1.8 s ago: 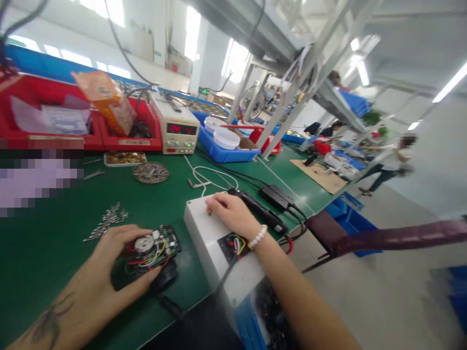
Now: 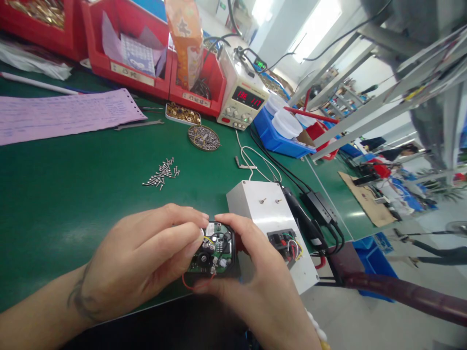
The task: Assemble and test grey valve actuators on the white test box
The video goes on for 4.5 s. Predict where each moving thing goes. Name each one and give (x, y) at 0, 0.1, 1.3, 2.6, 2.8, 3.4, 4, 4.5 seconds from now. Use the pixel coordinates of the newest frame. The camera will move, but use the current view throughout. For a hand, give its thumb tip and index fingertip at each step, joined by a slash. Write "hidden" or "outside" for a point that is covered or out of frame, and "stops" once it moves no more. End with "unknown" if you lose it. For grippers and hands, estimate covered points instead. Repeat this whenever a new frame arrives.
grey valve actuator with exposed circuit board and wires: (212, 253) (211, 252) (213, 249) (196, 211) (197, 215) (200, 215) (197, 209) (197, 212)
right hand: (184, 284)/(210, 223) (184, 285)/(210, 223) (193, 282)/(219, 216) (259, 195)/(259, 197) (263, 190)/(262, 195) (270, 183)/(265, 195) stops

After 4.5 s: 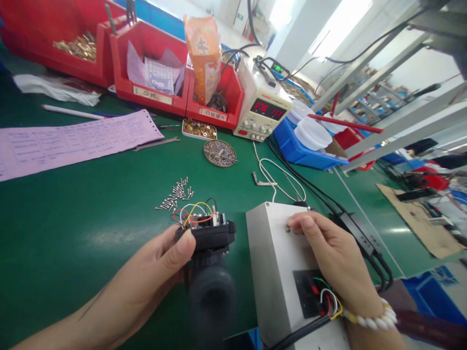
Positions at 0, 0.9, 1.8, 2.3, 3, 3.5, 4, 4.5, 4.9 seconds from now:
left hand: (200, 229)/(222, 240) (203, 250)/(215, 235) (200, 224)/(223, 242) (198, 225)/(225, 240) (199, 226)/(224, 241) (220, 279)/(208, 229) (211, 284)/(215, 233) (215, 264)/(219, 215) (214, 283)/(209, 231)

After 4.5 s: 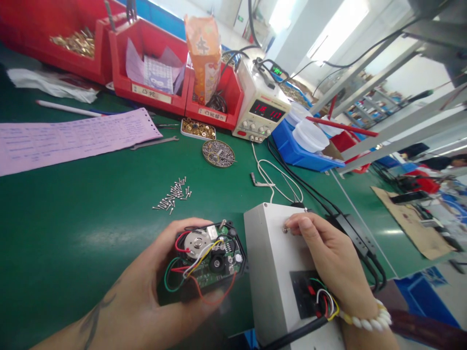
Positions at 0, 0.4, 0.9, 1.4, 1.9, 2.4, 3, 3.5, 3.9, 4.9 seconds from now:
grey valve actuator with exposed circuit board and wires: (207, 260) (204, 261) (207, 275) (208, 277) (209, 279) (209, 280) stops
left hand: (212, 265)/(216, 215) (211, 284)/(206, 231) (221, 294)/(214, 236) (225, 298)/(223, 241) (226, 295)/(225, 239) (224, 296)/(224, 239) (220, 288)/(222, 226) (225, 297)/(226, 240) stops

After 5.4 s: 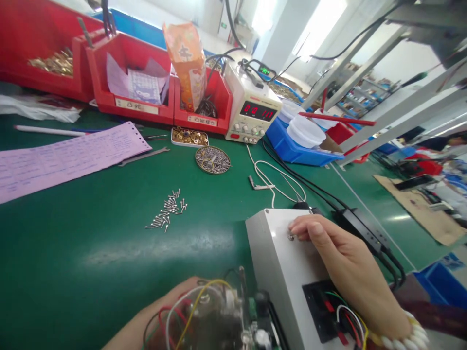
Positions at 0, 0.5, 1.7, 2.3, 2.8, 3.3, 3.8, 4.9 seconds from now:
grey valve actuator with exposed circuit board and wires: hidden hidden (209, 286) (207, 267) (205, 270) (202, 273) (206, 282) (221, 334)
right hand: (306, 219)/(293, 236) (304, 220)/(292, 235) (294, 224)/(287, 231) (289, 230)/(288, 234) (289, 230)/(287, 235) (288, 228)/(287, 233) (287, 229)/(287, 230) outside/(227, 280)

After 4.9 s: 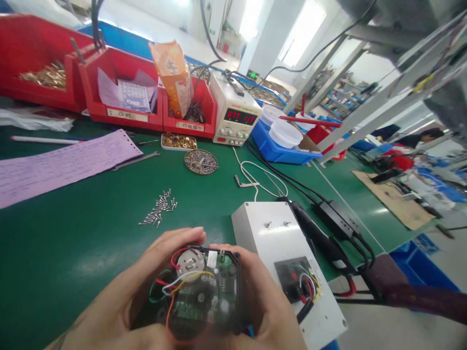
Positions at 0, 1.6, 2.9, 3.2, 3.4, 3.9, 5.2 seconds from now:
grey valve actuator with exposed circuit board and wires: (201, 290) (182, 277) (190, 275) (192, 274) (190, 261) stops
left hand: (167, 332)/(187, 239) (185, 264)/(205, 255) unknown
right hand: (174, 347)/(206, 252) (252, 249)/(250, 216) (269, 204)/(269, 223) (272, 204)/(270, 227) (270, 205)/(266, 220) (267, 209)/(264, 220) (264, 216)/(264, 220)

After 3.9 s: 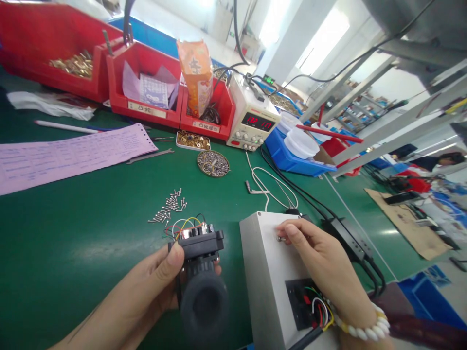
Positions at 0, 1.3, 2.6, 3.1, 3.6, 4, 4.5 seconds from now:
grey valve actuator with exposed circuit board and wires: (200, 272) (201, 273) (199, 275) (193, 276) (189, 276) (197, 264) (203, 272)
right hand: (283, 223)/(276, 233) (277, 230)/(276, 233) (273, 232)/(274, 229) (282, 225)/(279, 231) stops

